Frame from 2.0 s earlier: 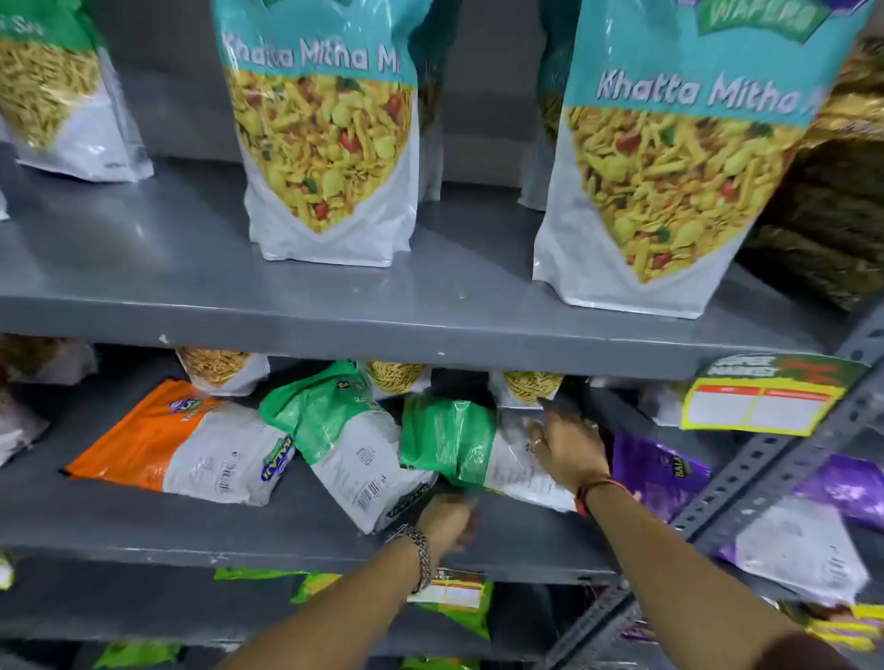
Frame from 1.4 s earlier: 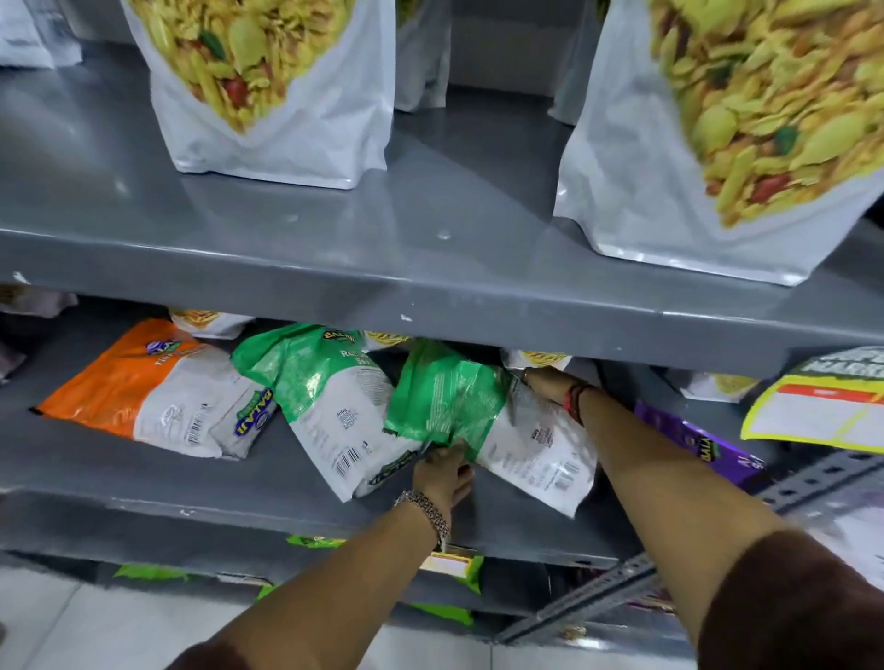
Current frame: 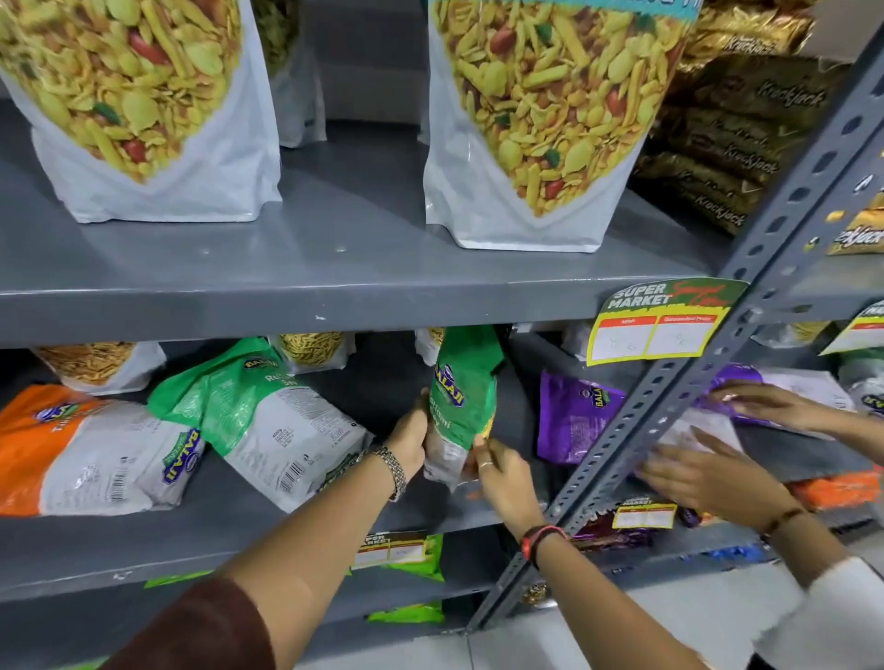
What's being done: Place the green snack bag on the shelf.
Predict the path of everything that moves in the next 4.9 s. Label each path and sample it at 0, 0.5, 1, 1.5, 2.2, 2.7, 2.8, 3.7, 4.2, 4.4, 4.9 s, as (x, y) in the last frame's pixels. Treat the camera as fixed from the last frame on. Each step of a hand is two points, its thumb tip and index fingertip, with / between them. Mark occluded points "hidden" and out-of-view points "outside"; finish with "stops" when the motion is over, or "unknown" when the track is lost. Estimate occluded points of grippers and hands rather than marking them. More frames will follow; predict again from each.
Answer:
green Balaji Ratlami Sev bag: (461, 401) (465, 402) (467, 392) (492, 386) stops
green Balaji Ratlami Sev bag: (265, 421) (265, 421) (265, 421) (265, 421) (264, 424) (267, 398) (277, 398) (319, 409) (308, 401) (306, 400) (330, 394)
left hand: (432, 390)/(459, 401) (434, 453)/(440, 470) (408, 382)/(438, 393) (387, 366)/(392, 367) (256, 424)/(265, 437) (263, 397)/(247, 374) (266, 407)/(250, 381) (275, 405)/(295, 417) (255, 417)/(293, 434) (251, 398)/(294, 400) (228, 465)/(254, 471)
right hand: (480, 444)/(471, 467) (506, 369)/(488, 378) (516, 413)/(505, 417) (456, 454)/(453, 455) (315, 392)/(320, 404) (337, 382)/(330, 389) (343, 396)/(335, 396) (361, 425)/(337, 457) (374, 373)/(341, 394) (382, 410)/(356, 417) (339, 463)/(312, 480)

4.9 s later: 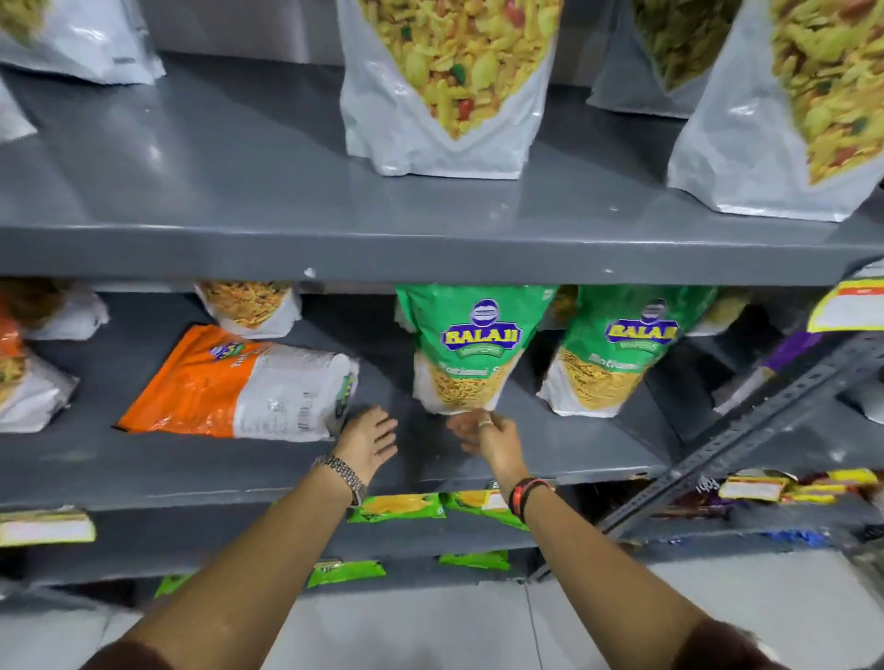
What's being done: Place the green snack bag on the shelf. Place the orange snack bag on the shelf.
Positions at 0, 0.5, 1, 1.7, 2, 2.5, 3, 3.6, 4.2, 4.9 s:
orange Balaji Tikha Mitha bag: (242, 390) (255, 397) (254, 398) (206, 353) (237, 359) (240, 376) (225, 376) (240, 353) (243, 342) (243, 342)
orange Balaji Tikha Mitha bag: (21, 376) (21, 376) (21, 376) (21, 376) (21, 376) (21, 376) (21, 376) (21, 376) (21, 376) outside
left hand: (380, 408)/(392, 416) (213, 438)/(249, 447) (181, 439)/(196, 444) (93, 349)/(80, 357) (172, 395)/(198, 406) (207, 359)/(237, 376) (195, 422)/(227, 420) (176, 350)/(228, 356) outside outside
right hand: (475, 412)/(452, 425) (292, 337)/(305, 352) (282, 351)/(288, 366) (281, 361)/(265, 362) (289, 353)/(280, 366) (222, 407)/(215, 428) (297, 314)/(290, 329) (310, 363)/(292, 372) (128, 422)/(129, 412) outside/(3, 387)

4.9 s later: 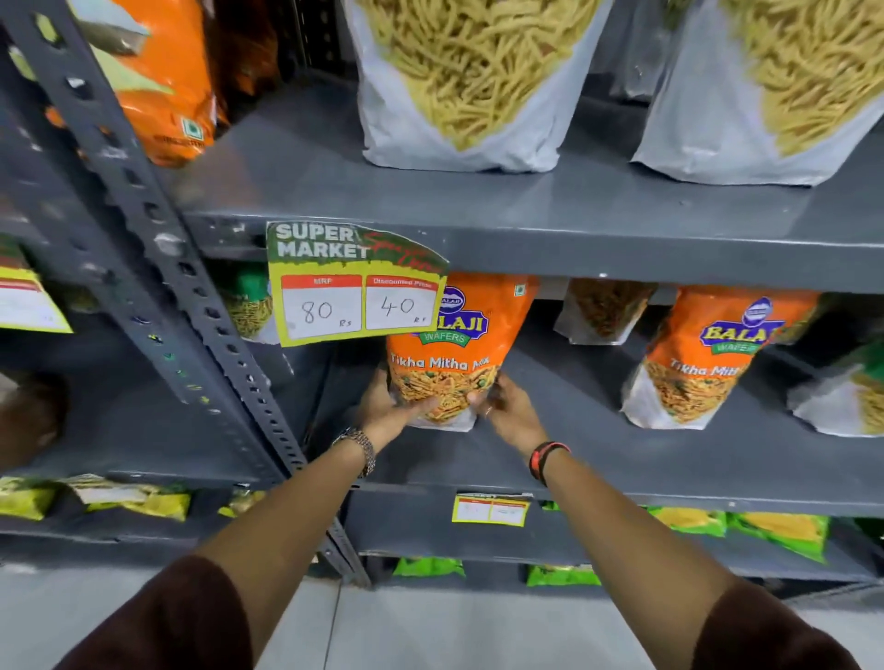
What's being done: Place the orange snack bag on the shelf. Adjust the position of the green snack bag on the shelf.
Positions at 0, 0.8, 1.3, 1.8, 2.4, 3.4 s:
green Balaji Ratlami Sev bag: (849, 398) (849, 398) (849, 398) (849, 398) (862, 357) (801, 369)
orange Balaji Tikha Mitha bag: (711, 354) (711, 354) (701, 356) (673, 363) stops
orange Balaji Tikha Mitha bag: (449, 352) (413, 350) stops
left hand: (440, 400)/(404, 364) (595, 443)/(559, 421) (681, 415)/(631, 387) (627, 445)/(599, 436) (865, 428)/(788, 380) (866, 457)/(837, 453)
right hand: (466, 393)/(475, 374) (721, 429)/(736, 409) (706, 422)/(714, 389) (706, 434)/(709, 411) outside outside

